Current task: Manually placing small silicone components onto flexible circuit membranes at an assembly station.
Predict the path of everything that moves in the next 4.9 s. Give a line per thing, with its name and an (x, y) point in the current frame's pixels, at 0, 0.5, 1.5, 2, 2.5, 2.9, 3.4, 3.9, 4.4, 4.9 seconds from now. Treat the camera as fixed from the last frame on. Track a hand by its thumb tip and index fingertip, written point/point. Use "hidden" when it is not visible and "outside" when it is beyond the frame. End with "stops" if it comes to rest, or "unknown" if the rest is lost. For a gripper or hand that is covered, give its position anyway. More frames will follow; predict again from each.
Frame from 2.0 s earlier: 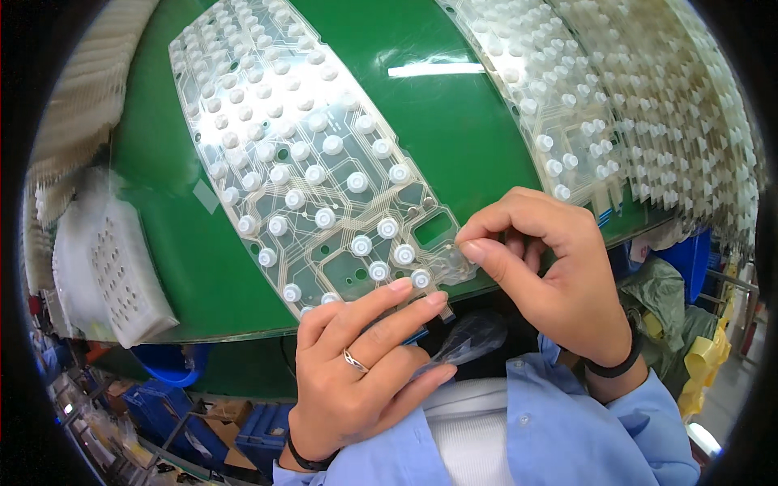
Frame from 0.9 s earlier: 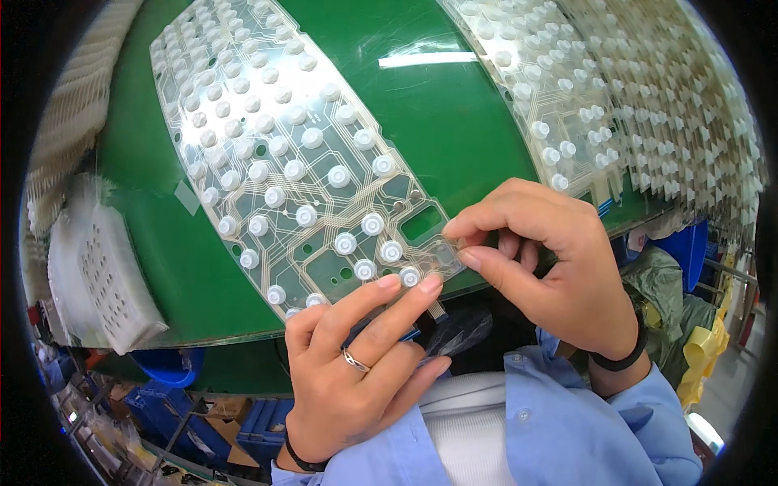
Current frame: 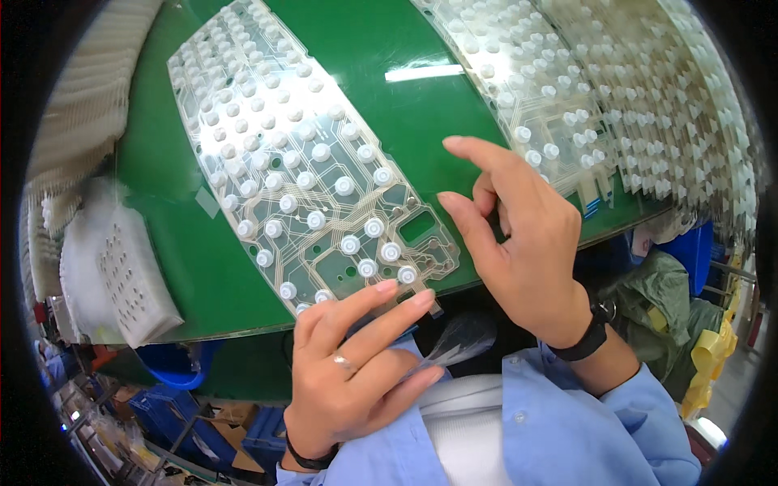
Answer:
clear keyboard membrane with white domes: (292, 164) (353, 206) (474, 123) (500, 146) (705, 58) hidden hidden hidden hidden hidden
small stack of clear keyboard membranes: (529, 79) (529, 79) (486, 127) (501, 151) (697, 58) hidden hidden hidden hidden hidden
clear plastic sticker backing strip: (459, 340) (458, 411) (515, 341) (514, 374) (397, 333) (355, 304) (354, 300) (334, 316) (331, 326) (374, 365)
left hand: (430, 373)/(392, 373) (437, 434)/(413, 423) (494, 334)/(471, 320) (479, 378)/(459, 366) (354, 336)/(336, 330) (323, 308)/(303, 301) (323, 301)/(307, 293) (314, 315)/(292, 315) (304, 327)/(289, 323) (342, 363)/(312, 345)
right hand: (449, 213)/(455, 158) (490, 315)/(479, 275) (585, 276)/(613, 236) (604, 272)/(600, 239) (752, 199)/(749, 175) unknown

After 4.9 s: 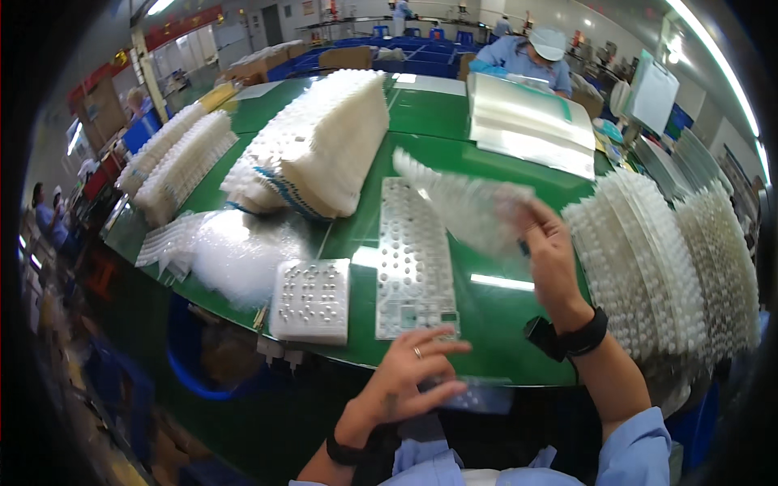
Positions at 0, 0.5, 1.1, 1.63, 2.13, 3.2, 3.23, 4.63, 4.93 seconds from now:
clear keyboard membrane with white domes: (468, 207) (490, 260) (540, 289) (535, 301) (535, 301) (533, 301) (533, 301) (540, 310) (540, 310)
clear keyboard membrane with white domes: (468, 210) (479, 283) stops
clear plastic sticker backing strip: (474, 396) (450, 382) (468, 398) (520, 416) (541, 410) (535, 412) (535, 412) (538, 417) (541, 420)
small clear adhesive patch: hidden hidden hidden hidden (576, 385) (560, 351) (560, 351) hidden hidden
left hand: (460, 390)/(445, 382) (433, 374)/(421, 367) (454, 397)/(442, 387) (515, 424)/(504, 416) (527, 415)/(514, 405) (520, 420)/(503, 409) (520, 421)/(503, 409) (527, 418)/(518, 417) (530, 419)/(518, 422)
right hand: (516, 212)/(500, 198) (515, 307)/(500, 297) (521, 385)/(521, 354) (530, 419)/(535, 406) (579, 390)/(587, 381) (569, 355)/(569, 351) (569, 355)/(569, 351) (551, 421)/(557, 399) (553, 423)/(558, 407)

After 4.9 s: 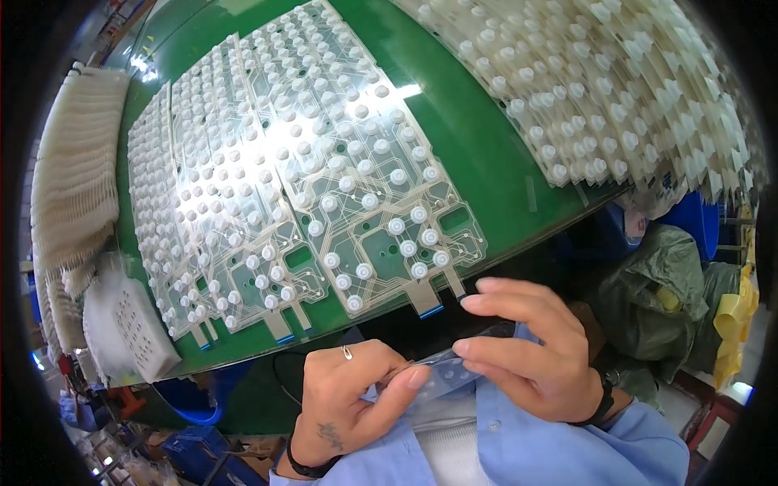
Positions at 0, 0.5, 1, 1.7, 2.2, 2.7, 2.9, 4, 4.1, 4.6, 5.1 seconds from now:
clear keyboard membrane with white domes: (349, 156) (359, 158) (360, 165) (358, 169) (355, 162) (385, 113) (396, 110) stops
clear keyboard membrane with white domes: (231, 185) (231, 185) (231, 185) (231, 185) (231, 185) (250, 189) (254, 194) (261, 190) (261, 191) stops
clear plastic sticker backing strip: (444, 371) (485, 326) (478, 322) (475, 320) (481, 318) (396, 358) (414, 364) (402, 357) stops
left hand: (423, 372)/(405, 381) (464, 356)/(426, 349) (456, 351)/(422, 345) (451, 352)/(423, 343) (448, 348)/(425, 341) (348, 373)/(323, 367) (395, 380)/(367, 370) (385, 383)/(330, 376) stops
right hand: (472, 366)/(464, 348) (500, 243)/(493, 235) (490, 242)/(479, 235) (489, 243)/(477, 234) (492, 229)/(500, 166) (477, 250)/(466, 185) (432, 341)/(418, 294) (384, 245)/(384, 239) (385, 247)/(385, 241) stops

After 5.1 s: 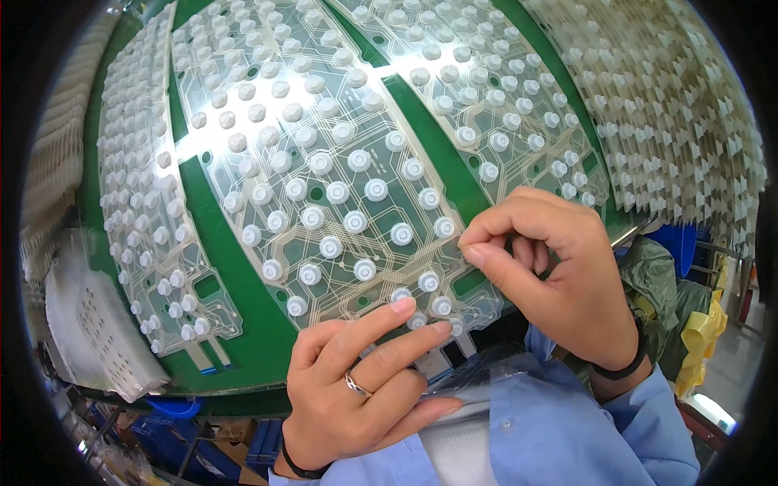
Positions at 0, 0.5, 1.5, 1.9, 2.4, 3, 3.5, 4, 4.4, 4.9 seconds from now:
clear keyboard membrane with white domes: (477, 79) (477, 79) (477, 79) (477, 79) (477, 79) (477, 79) (477, 79) (489, 82) (497, 23) (329, 111)
clear keyboard membrane with white domes: (320, 164) (316, 168) (347, 213) (333, 195) (332, 192) (328, 194) (325, 183) (315, 174) (321, 145) (332, 122)
clear plastic sticker backing strip: (474, 371) (471, 371) (472, 414) (490, 355) (485, 353) (486, 353) (483, 358) (477, 367) (480, 359) (132, 405)
small clear adhesive patch: hidden hidden (521, 364) (474, 297) (465, 297) (465, 295) (461, 290) (461, 284) hidden hidden
left hand: (457, 405)/(389, 404) (462, 404)/(391, 400) (467, 421)/(419, 427) (444, 388)/(424, 390) (457, 388)/(420, 390) (455, 390)/(422, 392) (447, 379)/(422, 391) (421, 395)/(387, 397) (443, 380)/(428, 375) (126, 433)/(128, 421)
right hand: (480, 255)/(476, 248) (482, 252)/(474, 219) (551, 362)/(559, 358) (510, 293)/(505, 285) (497, 288)/(495, 281) (497, 282)/(495, 279) (490, 286)/(489, 260) (542, 261)/(539, 185) (663, 260)/(659, 212) (466, 358)/(441, 315)

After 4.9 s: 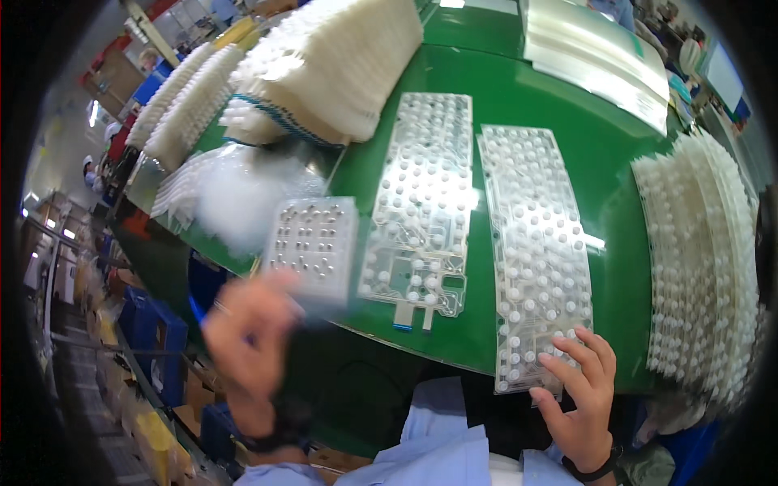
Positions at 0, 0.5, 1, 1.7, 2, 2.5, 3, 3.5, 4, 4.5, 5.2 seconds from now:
clear keyboard membrane with white domes: (539, 249) (598, 235) (600, 276) stops
clear keyboard membrane with white domes: (539, 255) (598, 238) (600, 279) stops
clear keyboard membrane with white domes: (423, 200) (423, 200) (423, 200) (470, 255) (471, 265) (471, 265) (471, 265) (470, 265) (465, 271) stops
clear plastic sticker backing strip: hidden hidden (481, 362) (507, 431) (506, 437) (499, 438) (506, 424) (503, 418) (498, 417) stops
small clear adhesive patch: hidden hidden hidden hidden hidden hidden hidden (525, 375) (510, 358) stops
left hand: (281, 306)/(285, 302) (253, 238)/(240, 216) (446, 401)/(444, 369) (482, 394)/(497, 368) (485, 431)/(502, 408) (469, 437)/(471, 423) (474, 420)/(468, 415) (478, 419)/(467, 408) (470, 423)/(458, 410) stops
right hand: (532, 400)/(541, 362) (577, 349)/(586, 306) (504, 393)/(513, 327) (543, 426)/(548, 403) (522, 437)/(530, 414) (517, 437)/(520, 417) (535, 419)/(544, 411) (543, 371)/(544, 367) (526, 354)/(527, 352) stops

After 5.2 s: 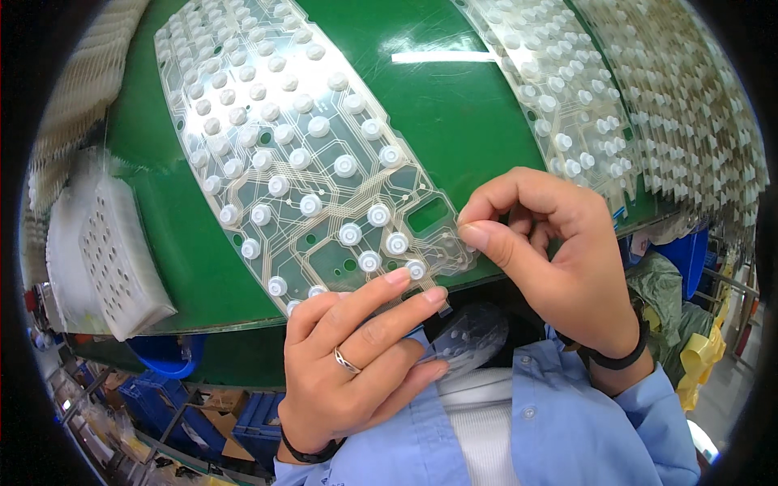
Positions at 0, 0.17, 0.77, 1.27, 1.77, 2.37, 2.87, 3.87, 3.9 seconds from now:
clear plastic sticker backing strip: (469, 338) (470, 338) (466, 342) (470, 344) (459, 374) (456, 343) (462, 357) (464, 362) (465, 363)
small clear adhesive patch: hidden hidden hidden hidden hidden (518, 293) (431, 216) stops
left hand: (435, 365)/(402, 363) (436, 366)/(400, 362) (433, 364)/(400, 363) (439, 366)/(402, 363) (415, 388)/(386, 387) (409, 356)/(378, 363) (423, 378)/(384, 376) stops
right hand: (474, 233)/(474, 229) (473, 233)/(473, 229) (473, 239)/(472, 225) (485, 229)/(486, 184) (501, 371)/(506, 320) (545, 292)/(544, 280) (462, 216)/(462, 213) (463, 217)/(453, 184) (465, 215)/(459, 170)

